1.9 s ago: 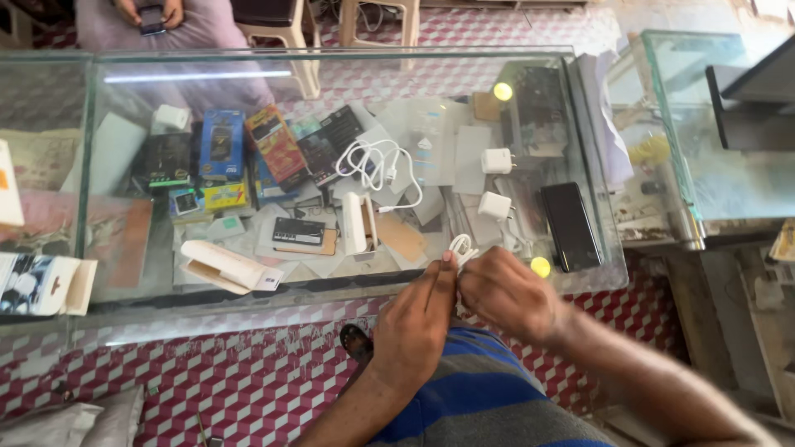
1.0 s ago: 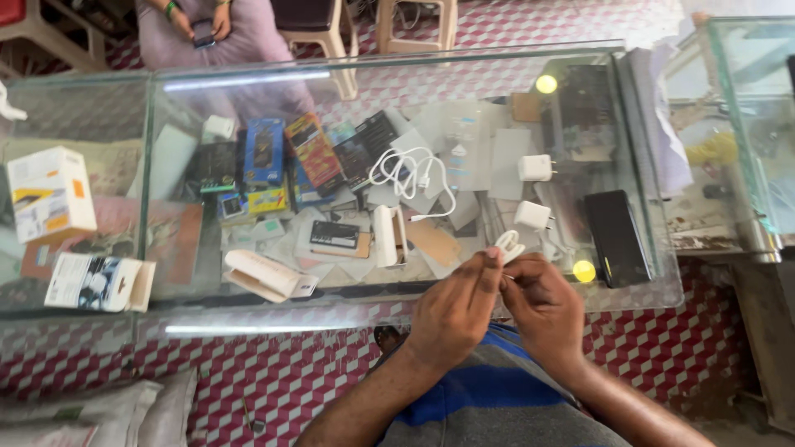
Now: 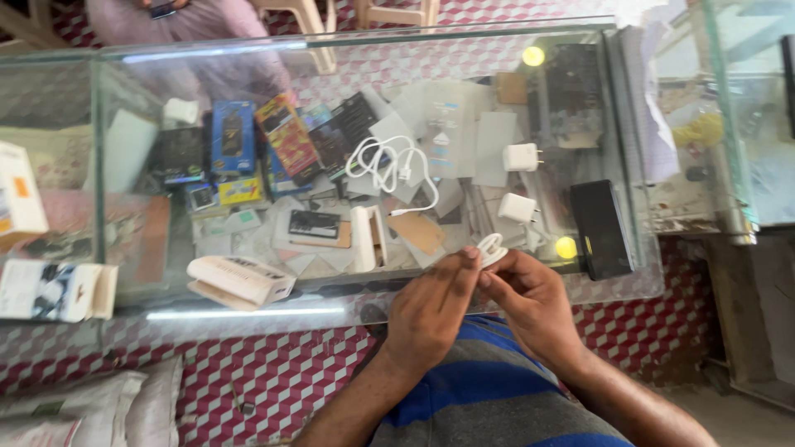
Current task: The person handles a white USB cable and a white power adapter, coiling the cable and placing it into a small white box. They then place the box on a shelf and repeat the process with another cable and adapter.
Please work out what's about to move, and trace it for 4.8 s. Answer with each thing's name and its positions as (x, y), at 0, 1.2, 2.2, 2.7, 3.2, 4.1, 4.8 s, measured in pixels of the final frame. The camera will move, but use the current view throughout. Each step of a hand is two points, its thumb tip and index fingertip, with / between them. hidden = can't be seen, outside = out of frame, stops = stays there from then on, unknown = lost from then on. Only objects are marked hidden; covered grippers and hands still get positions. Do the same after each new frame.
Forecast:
coiled white USB cable: (488, 252) (350, 356) (239, 308) (229, 291) (222, 274) (223, 276) hidden
white Touchtek 15W charger box: (240, 282) (240, 282) (243, 271) (243, 266) (243, 264) (251, 266) (249, 275)
left hand: (469, 281)/(470, 245) (314, 377)/(301, 347) (203, 292)/(213, 268) (201, 284)/(204, 266) (208, 287)/(217, 253) (213, 291)/(212, 256) (216, 285)/(203, 264)
right hand: (487, 278)/(482, 276) (375, 369)/(368, 338) (228, 325)/(252, 293) (221, 316)/(229, 280) (220, 308)/(215, 275) (222, 292)/(232, 270) (279, 292)/(286, 272)

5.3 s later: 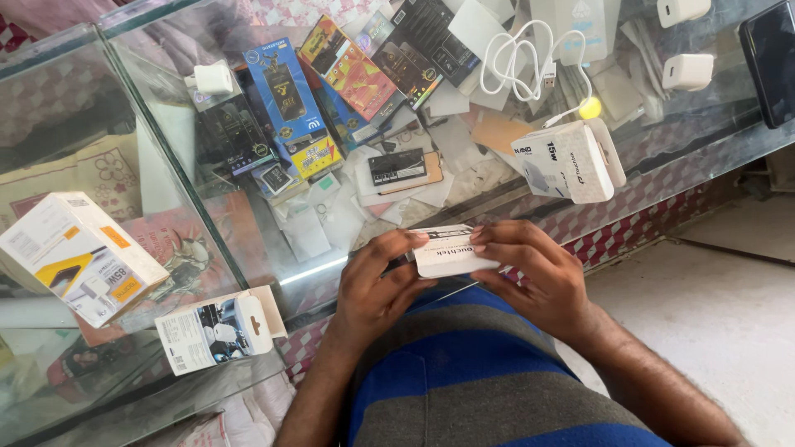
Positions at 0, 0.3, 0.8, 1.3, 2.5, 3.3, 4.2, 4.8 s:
white Touchtek 15W charger box: (450, 251) (451, 249) (449, 259) (447, 257) (728, 397) outside outside outside
left hand: (436, 281)/(420, 262) (436, 275)/(419, 265) (434, 285)/(404, 269) (440, 283)/(419, 241) (705, 377)/(788, 391) outside outside outside
right hand: (471, 279)/(478, 252) (474, 270)/(476, 247) (471, 278)/(478, 269) (471, 296)/(462, 271) (709, 355)/(678, 329) outside outside outside

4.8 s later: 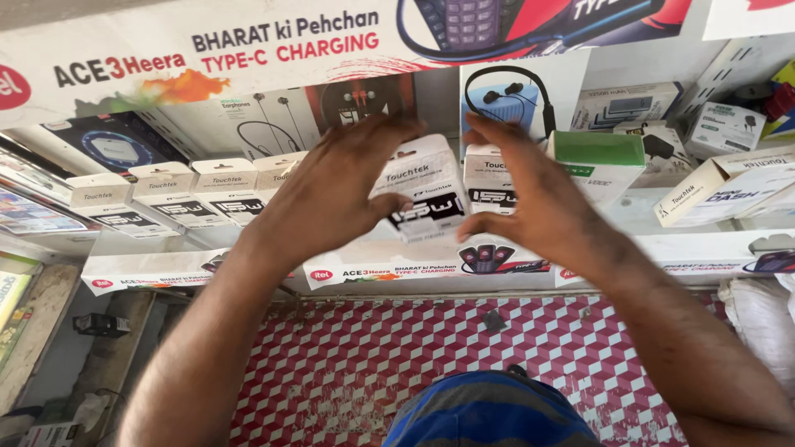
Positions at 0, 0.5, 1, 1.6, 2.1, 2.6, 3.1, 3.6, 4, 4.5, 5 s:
white Touchtek 15W charger box: (424, 189) (437, 186) (439, 182) (435, 180) (430, 179) (422, 181) (422, 176) (422, 176) hidden hidden hidden
left hand: (407, 205)/(420, 123) (412, 195)/(436, 149) (429, 182)/(447, 137) (428, 197)/(447, 131) (377, 183)/(399, 135) (379, 204)/(393, 139) (376, 200)/(396, 131) (482, 254)/(492, 180) (528, 378)/(527, 353) (521, 346)/(511, 340) outside
right hand: (456, 240)/(468, 117) (504, 199)/(469, 139) (510, 200)/(478, 138) (471, 204)/(452, 112) (443, 191)/(407, 104) (434, 199)/(413, 100) (503, 198)/(480, 110) outside (617, 405)/(608, 411) (593, 378)/(586, 410) outside

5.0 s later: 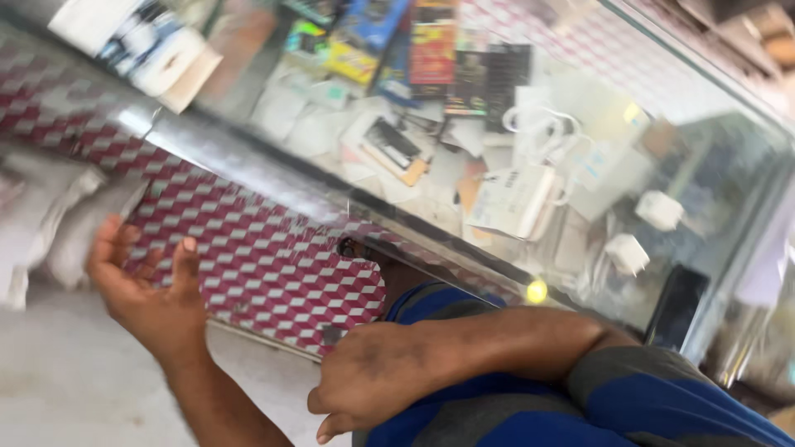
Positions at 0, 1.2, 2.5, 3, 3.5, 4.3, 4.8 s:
white Touchtek Nano 15W box: (512, 201) (472, 234) (466, 235) (471, 233) (471, 231) (479, 241) (478, 242)
white power adapter: (626, 253) (626, 253) (494, 233) (496, 226) (489, 229) (483, 235) (486, 226)
left hand: (195, 243)/(121, 232) (456, 273)/(479, 185) (472, 278)/(485, 187) (470, 277)/(488, 183) (471, 276)/(485, 180) (467, 279)/(486, 190) (464, 280)/(486, 192)
right hand: (325, 441)/(346, 408) (503, 252)/(508, 220) (496, 267)/(494, 219) (483, 256)/(484, 221) (483, 259)/(490, 213) (507, 231)/(496, 204) (506, 218)/(507, 205)

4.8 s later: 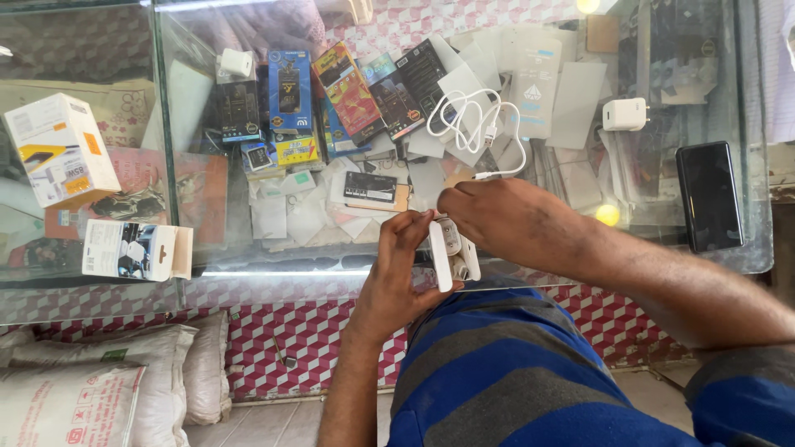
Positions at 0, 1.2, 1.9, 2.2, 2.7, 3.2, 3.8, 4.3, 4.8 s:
white Touchtek Nano 15W box: (451, 255) (453, 262) (460, 262) (465, 260) (466, 250) (452, 259) (457, 253) (460, 251) (469, 248)
white power adapter: (450, 237) hidden hidden hidden hidden (463, 240) (469, 243) (483, 240) (586, 197)
left hand: (462, 289)/(430, 212) (464, 299)/(446, 230) (478, 291)/(448, 228) (484, 285)/(453, 225) (484, 287)/(440, 221) (468, 293)/(434, 223) (478, 289)/(437, 219) stops
right hand: (459, 224)/(454, 212) (470, 282)/(447, 219) (479, 296)/(449, 213) (482, 298)/(452, 213) (484, 266)/(462, 204) (467, 266)/(460, 220) (478, 261)/(485, 238) (493, 247)/(499, 241) (604, 163)/(588, 167)

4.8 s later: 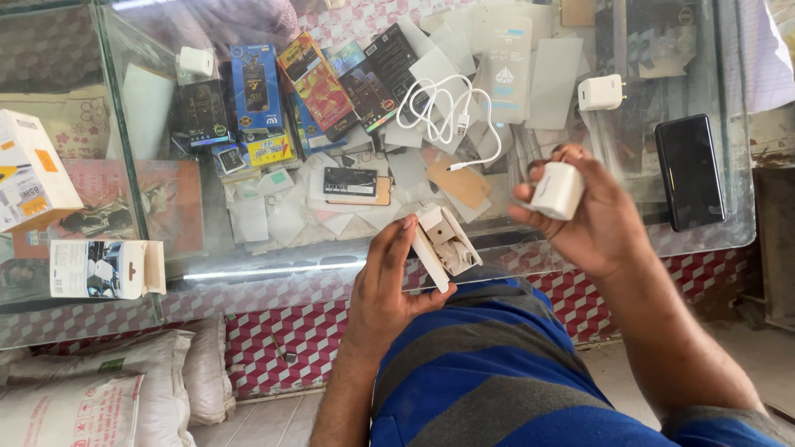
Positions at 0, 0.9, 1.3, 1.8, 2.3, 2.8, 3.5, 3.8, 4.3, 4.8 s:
white Touchtek Nano 15W box: (443, 247) (430, 253) (435, 252) (431, 255) (436, 256) (452, 248) (459, 246) (463, 246) (455, 257) (461, 253)
white power adapter: (556, 191) (452, 236) hidden hidden hidden (448, 232) hidden hidden hidden hidden
left hand: (461, 289)/(411, 220) (455, 284)/(397, 216) (455, 285)/(401, 218) (454, 285)/(401, 220) (455, 287)/(402, 223) (462, 289)/(433, 234) (476, 291)/(455, 228) (484, 287)/(447, 221) (471, 300)/(440, 219) (479, 283)/(455, 231)
right hand: (576, 152)/(560, 157) (469, 261)/(429, 244) (466, 236)/(431, 223) (457, 242)/(422, 223) (447, 264)/(425, 224) (467, 236)/(456, 204) (476, 251)/(460, 197) (482, 254)/(456, 200) (476, 277)/(450, 205) (490, 279)/(458, 202)

